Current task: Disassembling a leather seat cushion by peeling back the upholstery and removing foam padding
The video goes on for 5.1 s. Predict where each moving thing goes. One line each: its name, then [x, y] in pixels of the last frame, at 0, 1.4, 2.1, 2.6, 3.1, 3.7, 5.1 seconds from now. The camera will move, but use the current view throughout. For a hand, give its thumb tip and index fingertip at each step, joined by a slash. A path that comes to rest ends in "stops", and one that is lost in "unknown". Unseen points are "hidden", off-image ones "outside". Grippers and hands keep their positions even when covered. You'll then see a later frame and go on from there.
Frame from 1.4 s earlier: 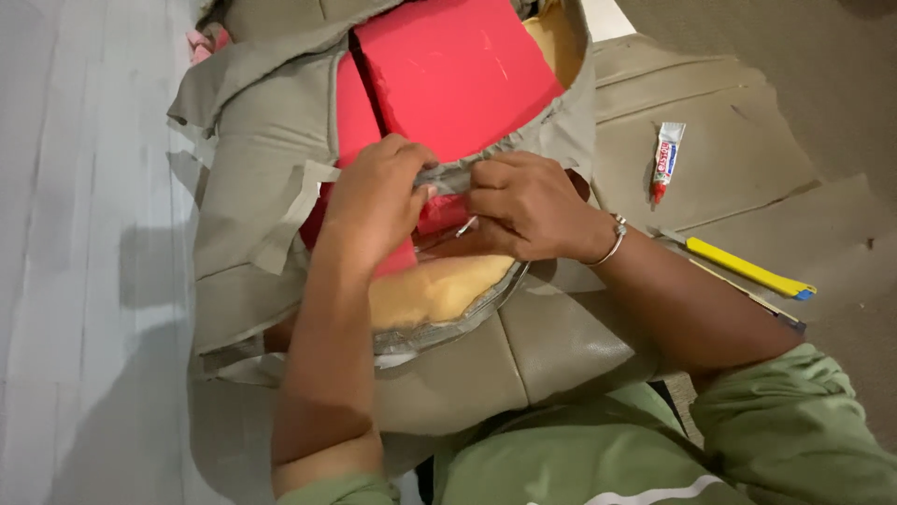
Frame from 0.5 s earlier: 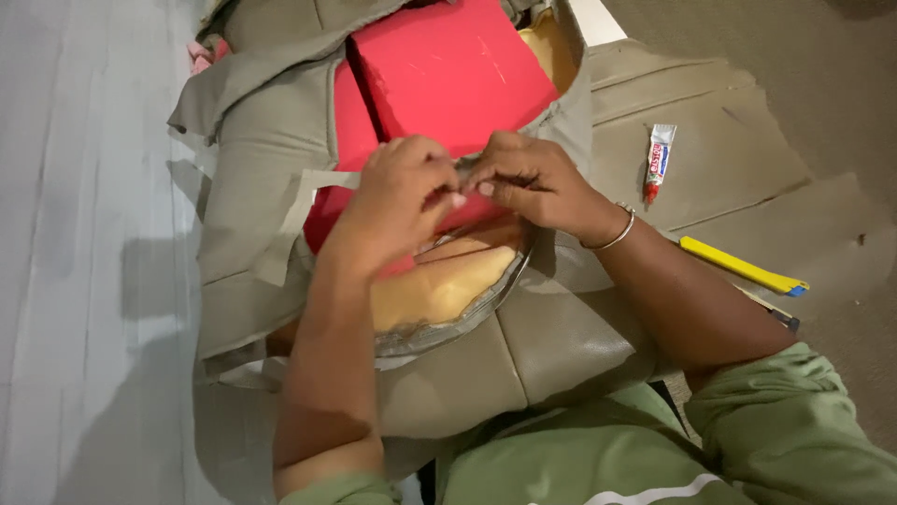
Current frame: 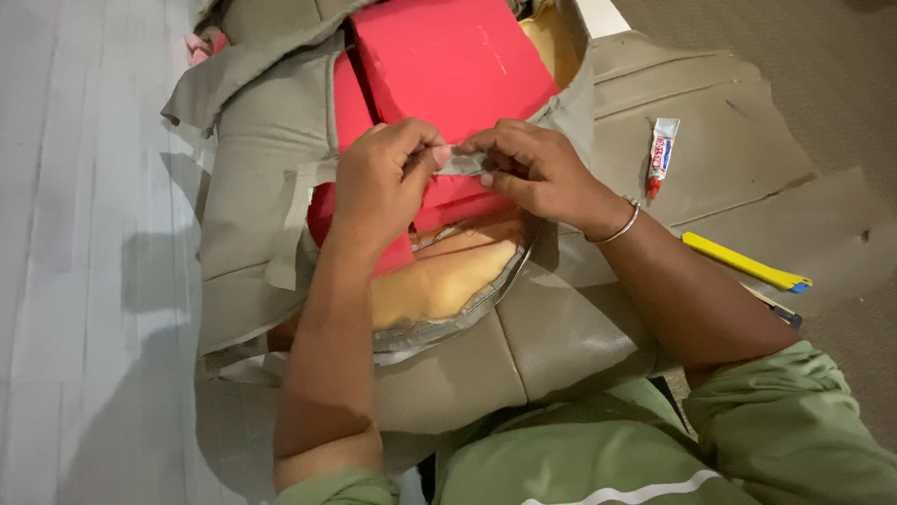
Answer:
left hand: [443, 149]/[441, 151] [433, 165]/[437, 169] [434, 184]/[439, 168] [435, 189]/[439, 169] [433, 183]/[437, 163] [438, 185]/[441, 162] [428, 179]/[437, 168]
right hand: [478, 179]/[465, 150] [446, 222]/[437, 185] [459, 238]/[457, 233] [444, 249]/[437, 257] [477, 271]/[448, 256] [503, 174]/[484, 146] [520, 354]/[524, 353]

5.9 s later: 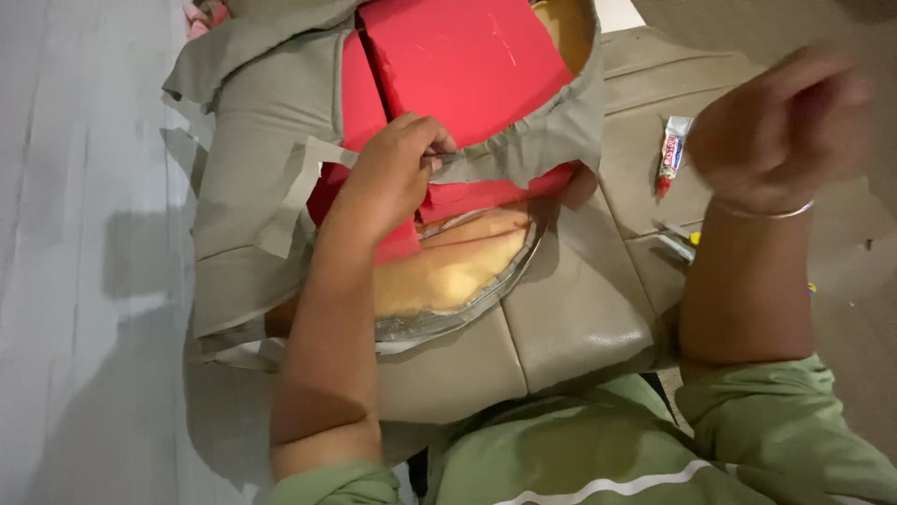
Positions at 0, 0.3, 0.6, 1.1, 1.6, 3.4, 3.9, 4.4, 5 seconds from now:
needle with thread: hidden hidden [495, 219] hidden hidden hidden hidden hidden [484, 252]
left hand: [421, 162]/[449, 159] [421, 164]/[452, 160] [443, 167]/[452, 157] [441, 165]/[453, 158] [428, 222]/[440, 185] [442, 152]/[450, 137] [471, 230]/[491, 172] [455, 210]/[485, 162] [463, 205]/[486, 160]
right hand: [839, 100]/[796, 138] [726, 23]/[707, 27] [488, 231]/[507, 196] [531, 290]/[539, 297] [518, 243]/[515, 237] [824, 123]/[824, 109] unknown

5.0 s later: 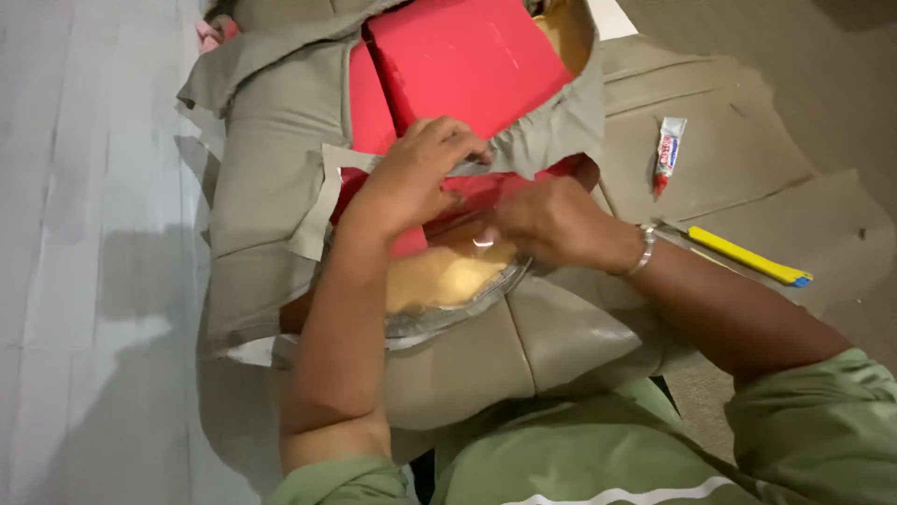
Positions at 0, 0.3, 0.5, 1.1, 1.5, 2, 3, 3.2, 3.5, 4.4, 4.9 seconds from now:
glue tube with red nozzle: [667, 153] [667, 153] [667, 153] [667, 153] [667, 153] [667, 153] [637, 123] [696, 77] [591, 49] [529, 72] [538, 64]
needle with thread: [484, 243] [494, 218] [502, 201] [524, 150] hidden hidden hidden hidden hidden hidden hidden
left hand: [461, 200]/[483, 155] [451, 201]/[482, 155] [449, 205]/[480, 158] [455, 195]/[462, 166] [562, 364]/[591, 308] [512, 278]/[523, 230] [440, 206]/[438, 165] [480, 203]/[451, 136] [445, 179]/[459, 124] [472, 180]/[453, 153] [543, 193]/[535, 159]
right hand: [501, 233]/[500, 230] [521, 242]/[516, 246] [529, 271]/[526, 274] [549, 157]/[535, 130] [627, 137]/[604, 125] [681, 93]/[648, 78] [639, 148]/[650, 126] [686, 92]/[690, 100] [576, 67]/[572, 51] [535, 111]/[537, 89] [534, 98]/[526, 94]

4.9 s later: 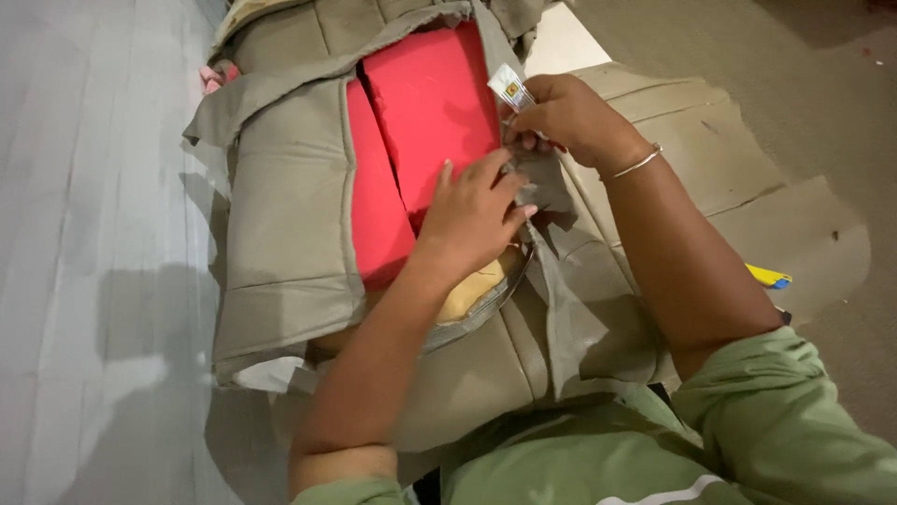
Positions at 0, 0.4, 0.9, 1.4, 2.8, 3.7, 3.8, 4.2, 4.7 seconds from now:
glue tube with red nozzle: [516, 95] [488, 115] [475, 138] [476, 147] [387, 109] [348, 148] [349, 140] [348, 148] [354, 142]
left hand: [531, 211]/[521, 180] [433, 222]/[409, 186] [340, 231]/[324, 230] [385, 182]/[382, 193] [290, 171]/[289, 176] [291, 225]/[287, 234] [285, 234]/[282, 243] [276, 253]/[275, 260] [290, 261]/[289, 266]
right hand: [517, 125]/[509, 122] [488, 133]/[501, 123] [467, 147]/[466, 135] [471, 156]/[471, 147] [383, 122]/[367, 111] [349, 171]/[337, 157] stops

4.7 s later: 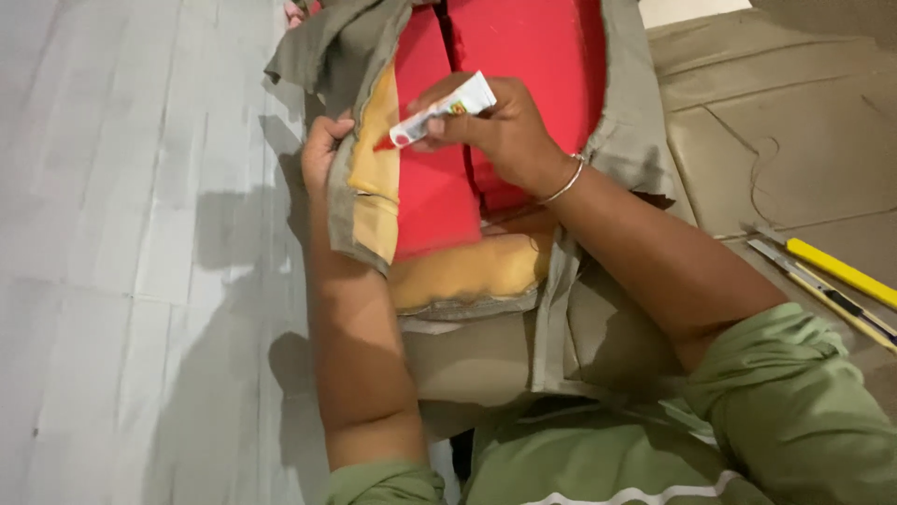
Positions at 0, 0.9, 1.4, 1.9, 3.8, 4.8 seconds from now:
grey leather seat cover with yellow lining: [465, 166] [466, 167] [464, 169] [463, 183] [475, 184] [451, 241]
glue tube with red nozzle: [437, 112] [443, 108] [507, 69] [541, 126] [715, 263] [715, 263]
large red foam block: [530, 70] [530, 70] [530, 70] [530, 70] hidden outside
narrow red foam block: [432, 157] [432, 157] [432, 157] [432, 157] [432, 157] [414, 240]
left hand: [358, 215]/[357, 219] [362, 134]/[365, 139] [356, 126]/[367, 125] [431, 139]/[430, 144] [425, 274]/[441, 220] [210, 202]/[223, 184]
right hand: [425, 131]/[416, 115] [431, 125]/[421, 103] [489, 59]/[468, 52] [571, 162]/[567, 142] unknown

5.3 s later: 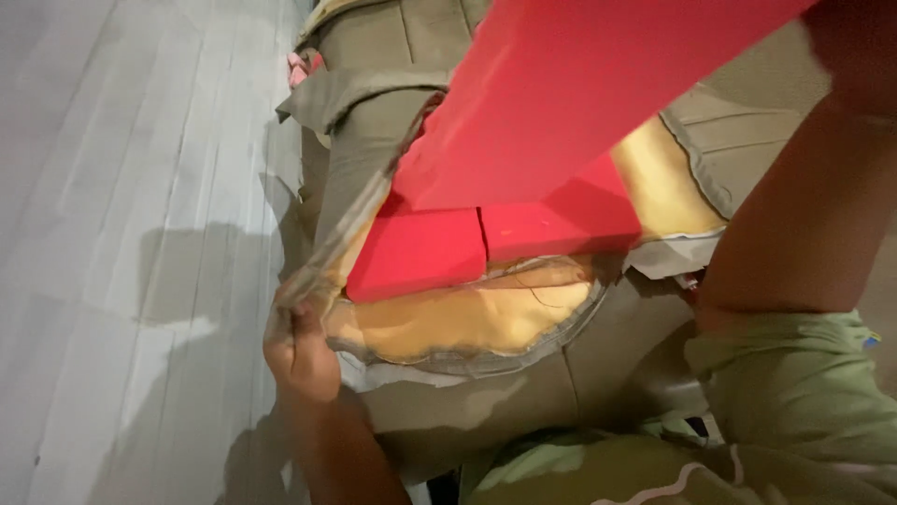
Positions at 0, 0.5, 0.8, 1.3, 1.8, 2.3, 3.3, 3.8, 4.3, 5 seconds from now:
grey leather seat cover with yellow lining: [469, 231] [456, 222] [469, 222] [494, 247] [481, 227] [487, 222] [472, 222] [475, 212] [457, 204] [463, 209]
narrow red foam block: [561, 87] [519, 72] [475, 57] stops
red foam block: [561, 213] [561, 213] [561, 213] [563, 200] outside [498, 31] [498, 31] [498, 31] hidden hidden
red foam block: [418, 250] [418, 250] [418, 250] [418, 250] [418, 250] [416, 239] [374, 102] [364, 70] [323, 62] [323, 62]
left hand: [309, 293]/[314, 272] [405, 327]/[410, 287] [374, 294]/[384, 271] [342, 273]/[345, 314] [397, 285]/[403, 267] [333, 268]/[352, 272] [418, 325]/[423, 285] [405, 312]/[415, 274] [221, 262]/[236, 251] [231, 227]/[226, 209]

